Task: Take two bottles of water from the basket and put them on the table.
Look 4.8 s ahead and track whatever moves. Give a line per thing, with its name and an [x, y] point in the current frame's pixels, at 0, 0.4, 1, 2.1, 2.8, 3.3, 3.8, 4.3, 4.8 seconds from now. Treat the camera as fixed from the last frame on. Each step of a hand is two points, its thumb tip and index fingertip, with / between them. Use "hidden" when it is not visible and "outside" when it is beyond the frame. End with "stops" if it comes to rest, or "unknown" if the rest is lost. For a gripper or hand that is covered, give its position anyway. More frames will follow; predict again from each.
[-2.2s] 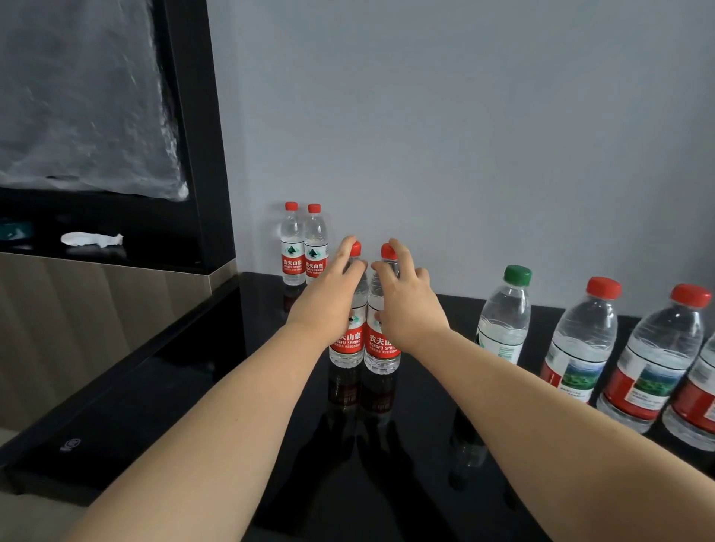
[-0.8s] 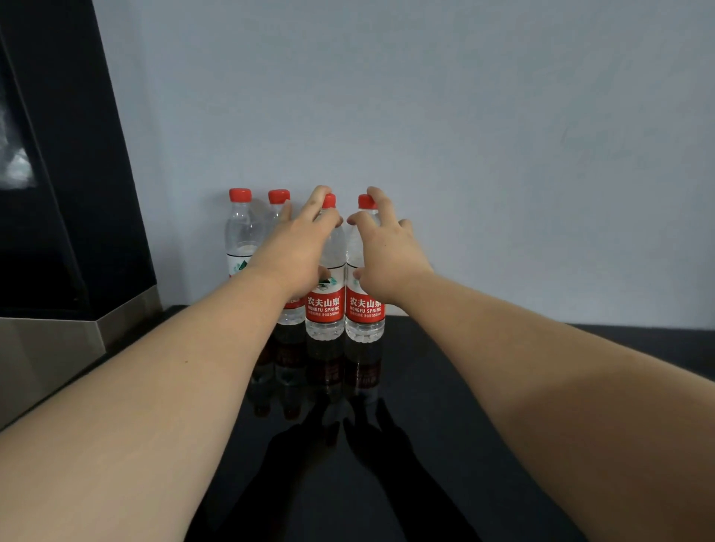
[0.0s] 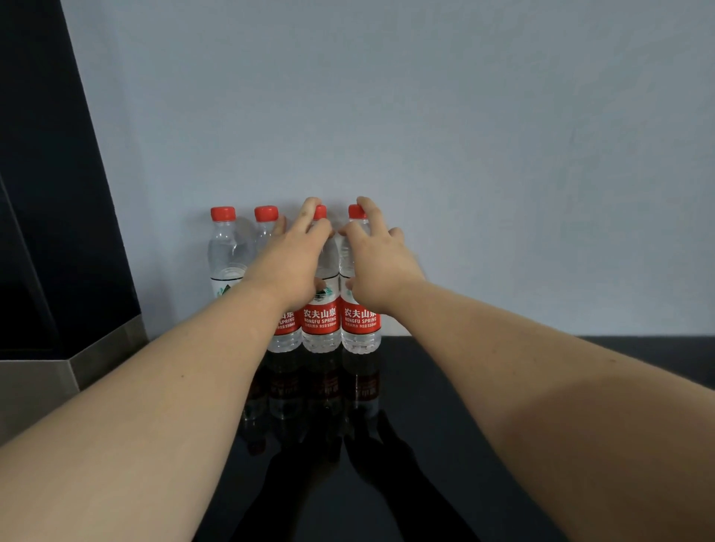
left hand: [317, 283]/[326, 234] [309, 283]/[326, 204] [310, 179]/[295, 12] unknown
right hand: [358, 276]/[344, 224] [355, 279]/[344, 218] [388, 147]/[393, 67] unknown

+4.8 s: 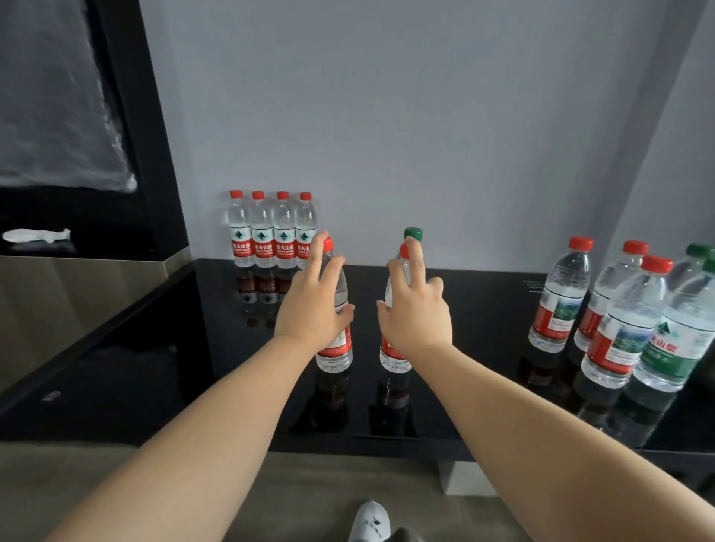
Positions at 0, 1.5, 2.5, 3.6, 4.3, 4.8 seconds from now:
red-capped water bottle: [333, 306] [303, 300] [303, 303] [310, 286] [314, 262] [322, 245]
red-capped water bottle: [397, 311] [365, 303] [363, 306] [347, 289] [339, 264] [341, 246]
left hand: [353, 303]/[342, 264] [316, 297]/[309, 260] [306, 305]/[312, 264] [308, 287]/[319, 246] [309, 263]/[323, 230] [322, 248]/[330, 217]
right hand: [381, 301]/[393, 262] [347, 306]/[351, 258] [362, 308]/[354, 256] [355, 294]/[340, 252] [348, 267]/[336, 235] [352, 247]/[339, 221]

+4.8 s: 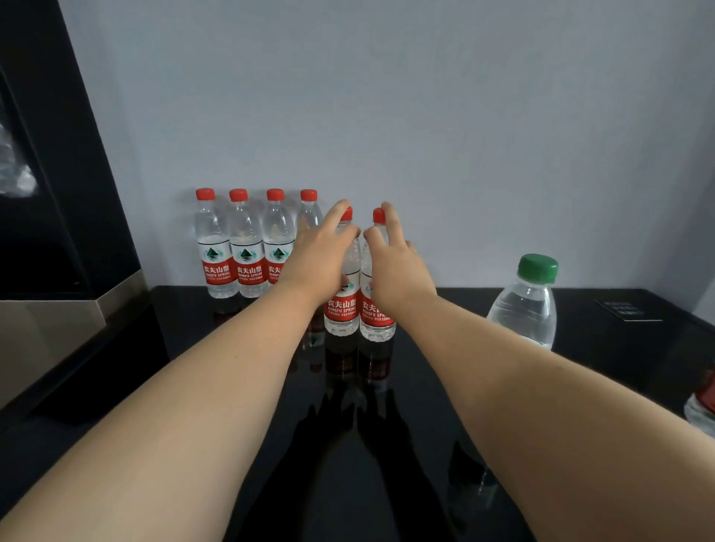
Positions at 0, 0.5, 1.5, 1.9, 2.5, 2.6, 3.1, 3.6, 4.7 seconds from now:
red-capped water bottle: [343, 274] [345, 252] [341, 246] stops
red-capped water bottle: [378, 277] [373, 256] [367, 247] [367, 245] [385, 238] stops
red-capped water bottle: [704, 405] [704, 405] [704, 405] [704, 405] [704, 405] [704, 405] [704, 405] [704, 405] outside
left hand: [342, 277]/[353, 229] [344, 252]/[352, 210] [333, 243]/[346, 207] [339, 246]/[345, 193] [314, 174]/[325, 120] [331, 167]/[336, 106] [625, 271]/[620, 212] outside outside
right hand: [390, 275]/[368, 235] [383, 256]/[366, 222] [373, 245]/[362, 216] [371, 246]/[361, 190] [419, 171]/[399, 97] [464, 167]/[430, 88] outside outside outside

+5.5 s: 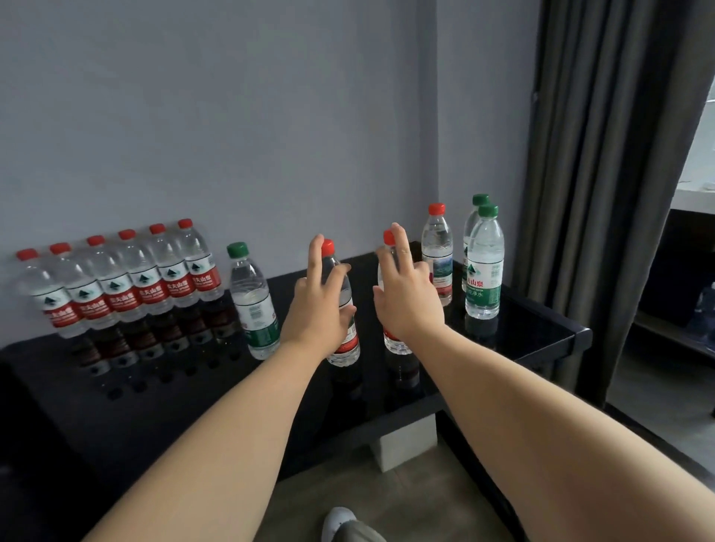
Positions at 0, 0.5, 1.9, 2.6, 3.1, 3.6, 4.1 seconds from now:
red-capped water bottle: [338, 304] [241, 343] [202, 347] [200, 342] [206, 342] [211, 338] [207, 335]
red-capped water bottle: [395, 294] [308, 328] [294, 326] [308, 318] [303, 316] stops
left hand: [352, 306]/[346, 267] [258, 342]/[252, 299] [216, 328]/[200, 284] [221, 330]/[205, 301] [215, 332]/[201, 307] [220, 329]/[214, 294] [211, 339]/[213, 293]
right hand: [377, 288]/[383, 249] [298, 311]/[301, 269] [294, 318]/[279, 275] [299, 311]/[290, 268] [310, 317]/[280, 264] [310, 317]/[288, 267] [313, 314]/[286, 266]

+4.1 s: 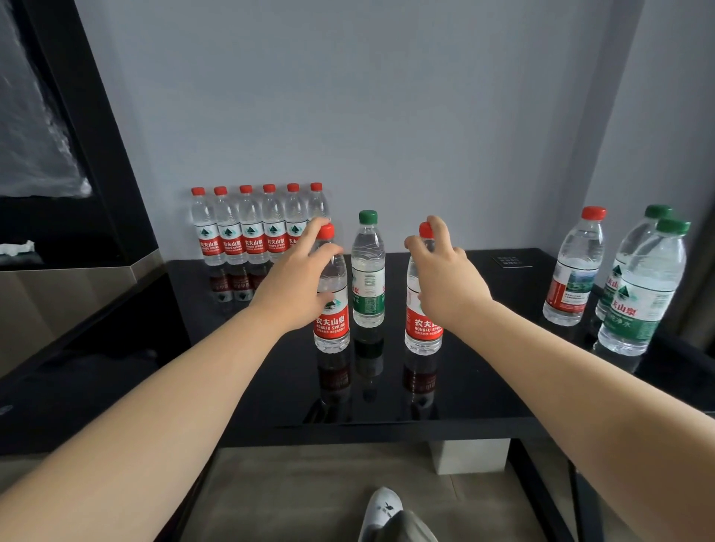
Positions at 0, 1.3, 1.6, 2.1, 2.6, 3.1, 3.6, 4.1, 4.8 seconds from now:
red-capped water bottle: [330, 289] [331, 236] [335, 228] [340, 221] [339, 219] [340, 219] stops
red-capped water bottle: [423, 291] [386, 237] [369, 225] [362, 223] [360, 221] [359, 219] [362, 214] stops
left hand: [331, 294]/[342, 252] [331, 242]/[340, 213] [336, 233]/[344, 205] [342, 223]/[348, 200] [338, 221]/[346, 198] [337, 219]/[344, 197] [340, 211]/[345, 180] [325, 206]/[331, 177] [396, 259]/[382, 216]
right hand: [428, 295]/[413, 242] [389, 240]/[379, 209] [377, 226]/[367, 203] [366, 218]/[358, 197] [362, 214]/[356, 194] [361, 216]/[355, 194] [361, 216]/[363, 180] [429, 222]/[428, 189] [555, 259]/[563, 210]

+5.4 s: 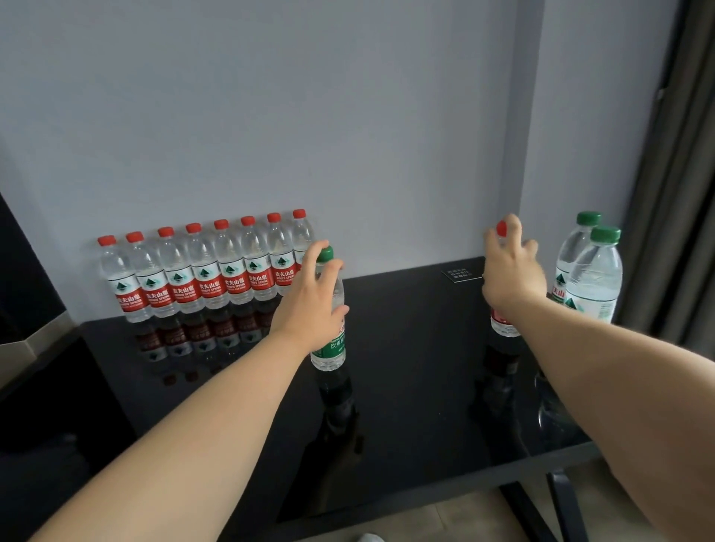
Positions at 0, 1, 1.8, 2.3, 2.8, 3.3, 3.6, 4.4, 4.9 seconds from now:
red-capped water bottle: [504, 280] [327, 343] [228, 348] [229, 351] [248, 339] [260, 333] [263, 334] [284, 310] [305, 291]
green-capped water bottle: [327, 311] [315, 313] [315, 313] [315, 313] [318, 315] [321, 312] [322, 313] [323, 308] [335, 288]
left hand: [347, 306]/[337, 270] [266, 315]/[272, 264] [192, 333]/[181, 283] [242, 315]/[234, 267] [276, 315]/[259, 273] [287, 320]/[268, 289] [271, 336]/[268, 286] [294, 311]/[288, 265] [309, 292]/[310, 249]
right hand: [505, 284]/[493, 245] [317, 338]/[297, 273] [228, 344]/[210, 278] [312, 289]/[312, 246] [313, 294]/[306, 251] [313, 311]/[304, 267] [319, 311]/[306, 266] [326, 307]/[312, 260] [339, 288]/[327, 246]

